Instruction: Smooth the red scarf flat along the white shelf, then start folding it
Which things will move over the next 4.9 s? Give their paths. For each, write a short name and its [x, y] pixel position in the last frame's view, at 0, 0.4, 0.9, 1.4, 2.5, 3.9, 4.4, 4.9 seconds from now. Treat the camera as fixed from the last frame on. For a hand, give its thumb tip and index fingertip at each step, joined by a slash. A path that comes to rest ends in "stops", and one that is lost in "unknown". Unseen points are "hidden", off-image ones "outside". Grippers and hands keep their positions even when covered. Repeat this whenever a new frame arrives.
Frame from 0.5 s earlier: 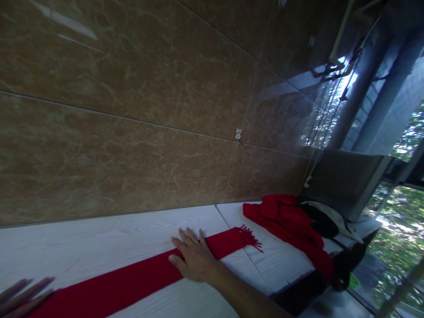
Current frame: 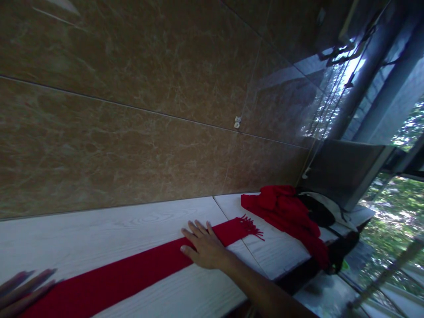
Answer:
long red fringed scarf: [136, 274] [142, 270] [126, 274] [77, 294] [111, 279] [130, 272] [161, 237] [179, 208]
right hand: [181, 249]/[181, 231] [199, 240]/[198, 226] [209, 238]/[205, 225] [211, 238]/[206, 228] [203, 243]/[201, 228] [205, 242]/[203, 226] [229, 218]/[222, 208] [269, 227]/[261, 217]

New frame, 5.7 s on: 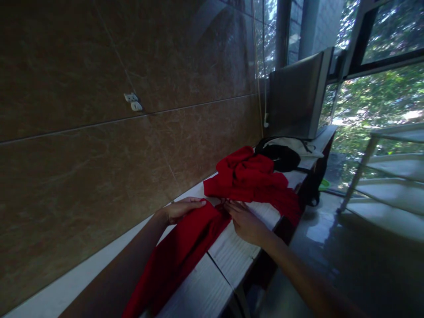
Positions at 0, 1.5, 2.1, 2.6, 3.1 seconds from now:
long red fringed scarf: [189, 240] [155, 280] [138, 307] outside outside
left hand: [208, 204]/[208, 209] [174, 235]/[176, 237] [133, 283]/[146, 289] [129, 316]/[140, 312] unknown
right hand: [236, 221]/[222, 205] [191, 218]/[186, 212] [194, 222]/[190, 217] stops

